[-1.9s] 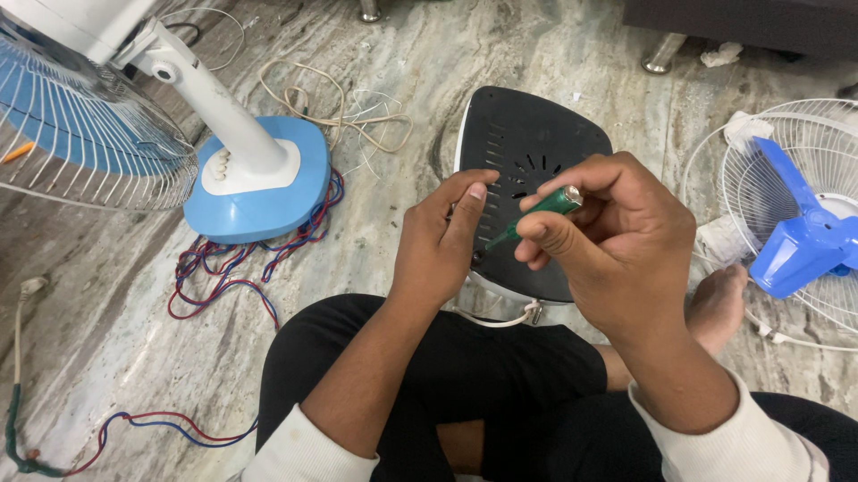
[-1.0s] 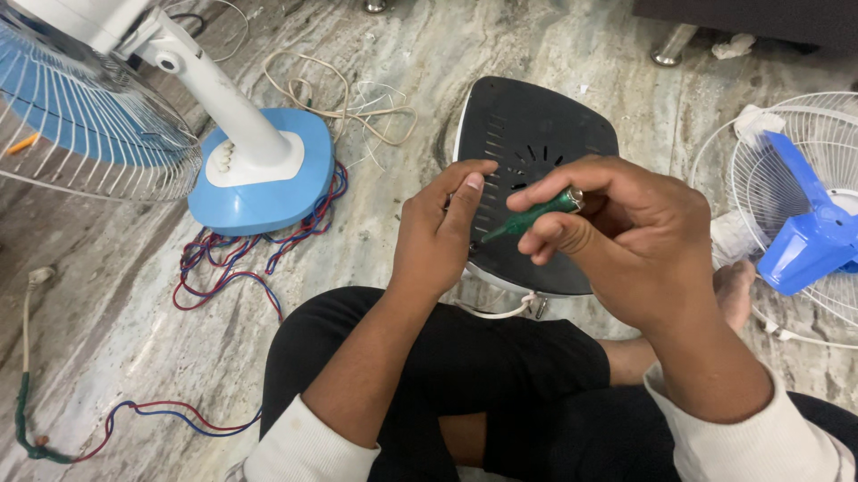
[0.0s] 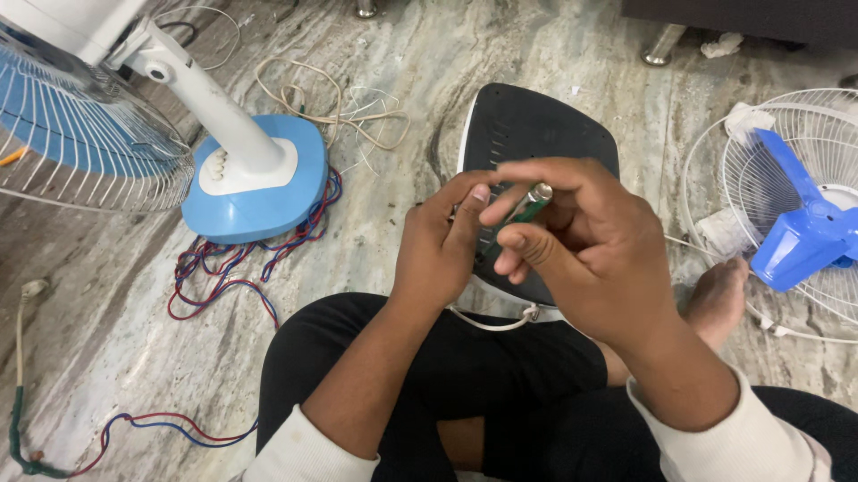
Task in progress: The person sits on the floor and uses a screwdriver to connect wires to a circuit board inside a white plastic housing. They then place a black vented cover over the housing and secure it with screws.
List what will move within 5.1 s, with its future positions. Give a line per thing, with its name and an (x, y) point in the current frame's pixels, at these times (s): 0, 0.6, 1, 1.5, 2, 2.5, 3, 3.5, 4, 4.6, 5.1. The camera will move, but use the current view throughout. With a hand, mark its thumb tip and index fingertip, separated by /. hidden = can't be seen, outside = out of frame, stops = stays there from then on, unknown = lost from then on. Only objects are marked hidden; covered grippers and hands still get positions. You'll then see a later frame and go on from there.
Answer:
green-handled screwdriver: (520, 213) (526, 222) (531, 218) (553, 147) (730, 181) (707, 184) (682, 188) (610, 229) (608, 222) stops
fan base with black vented cover: (539, 185) (536, 187) (537, 183) (544, 162) (481, 157) (495, 157) (456, 175) (457, 175) (461, 182) stops
black rubber foot with screw: hidden hidden hidden hidden (650, 248) (647, 224) (643, 196) (547, 253) stops
left hand: (482, 185)/(495, 177) (474, 183)/(492, 177) (471, 185)/(492, 181) (510, 196)/(501, 173) (432, 176)/(424, 151) (451, 175)/(457, 166) (511, 166)/(484, 149) (515, 186)/(474, 127) (521, 194)/(479, 134) stops
right hand: (508, 231)/(512, 172) (519, 230)/(534, 197) (509, 220)/(540, 195) (544, 181)/(571, 174) (700, 207)/(713, 193) (645, 251)/(655, 239) (650, 201)/(649, 195) (561, 252)/(557, 250) stops

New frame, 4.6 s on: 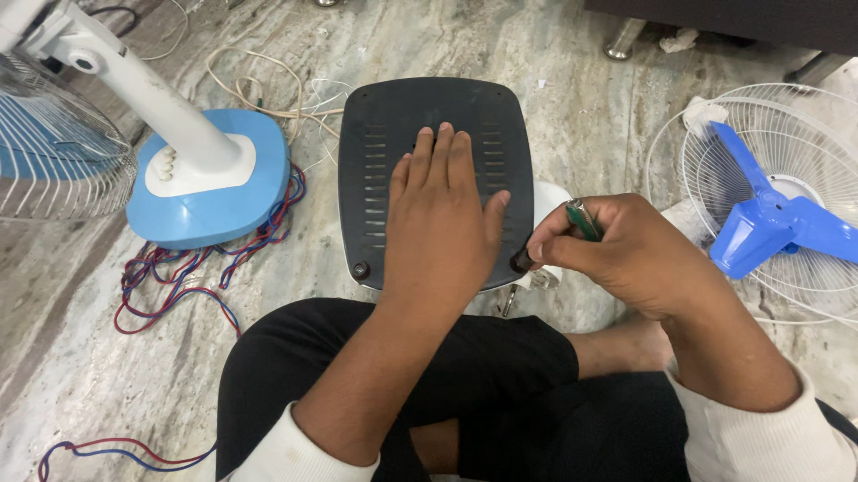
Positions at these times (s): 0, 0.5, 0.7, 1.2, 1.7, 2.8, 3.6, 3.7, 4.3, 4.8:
green-handled screwdriver: (585, 224) (584, 224) (582, 228) (575, 237) (574, 237) (609, 200) (571, 213) (568, 214) stops
right hand: (539, 249)/(535, 253) (541, 249)/(540, 254) (536, 256)/(536, 256) (528, 258)/(524, 250) (520, 255)/(525, 254) (627, 162)/(581, 160) (587, 205)/(568, 140) (582, 207)/(562, 145) (571, 212)/(550, 154) (556, 216)/(552, 176)

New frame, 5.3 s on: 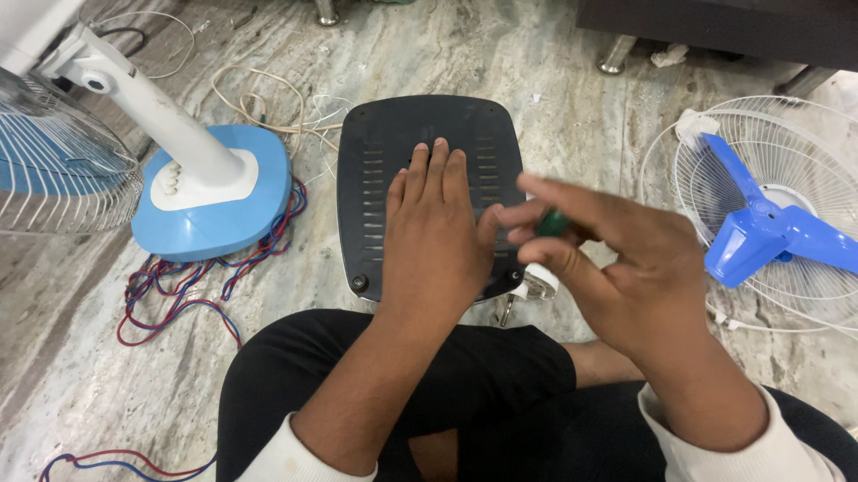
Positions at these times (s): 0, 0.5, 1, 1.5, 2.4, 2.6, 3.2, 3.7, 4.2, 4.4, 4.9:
green-handled screwdriver: (548, 228) (545, 241) (537, 246) (543, 248) (554, 251) (550, 256) (556, 243) (555, 253) (549, 246) (552, 243) (542, 251)
right hand: (519, 251)/(522, 177) (530, 253)/(553, 221) (550, 251)/(541, 219) (516, 254)/(519, 209) (577, 269)/(539, 218) (538, 270)/(537, 226) (561, 243)/(550, 206) (597, 255)/(548, 227) (568, 259)/(556, 213) (565, 231)/(562, 201) (559, 246)/(534, 220)

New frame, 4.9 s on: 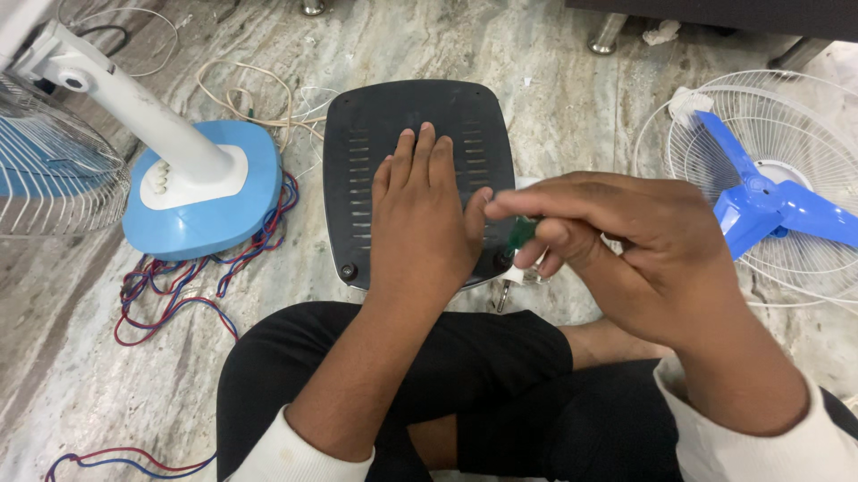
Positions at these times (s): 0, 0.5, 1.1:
green-handled screwdriver: (521, 233) (533, 222) (563, 223)
right hand: (540, 228)/(513, 202) (548, 218)/(535, 186) (526, 241)/(554, 208)

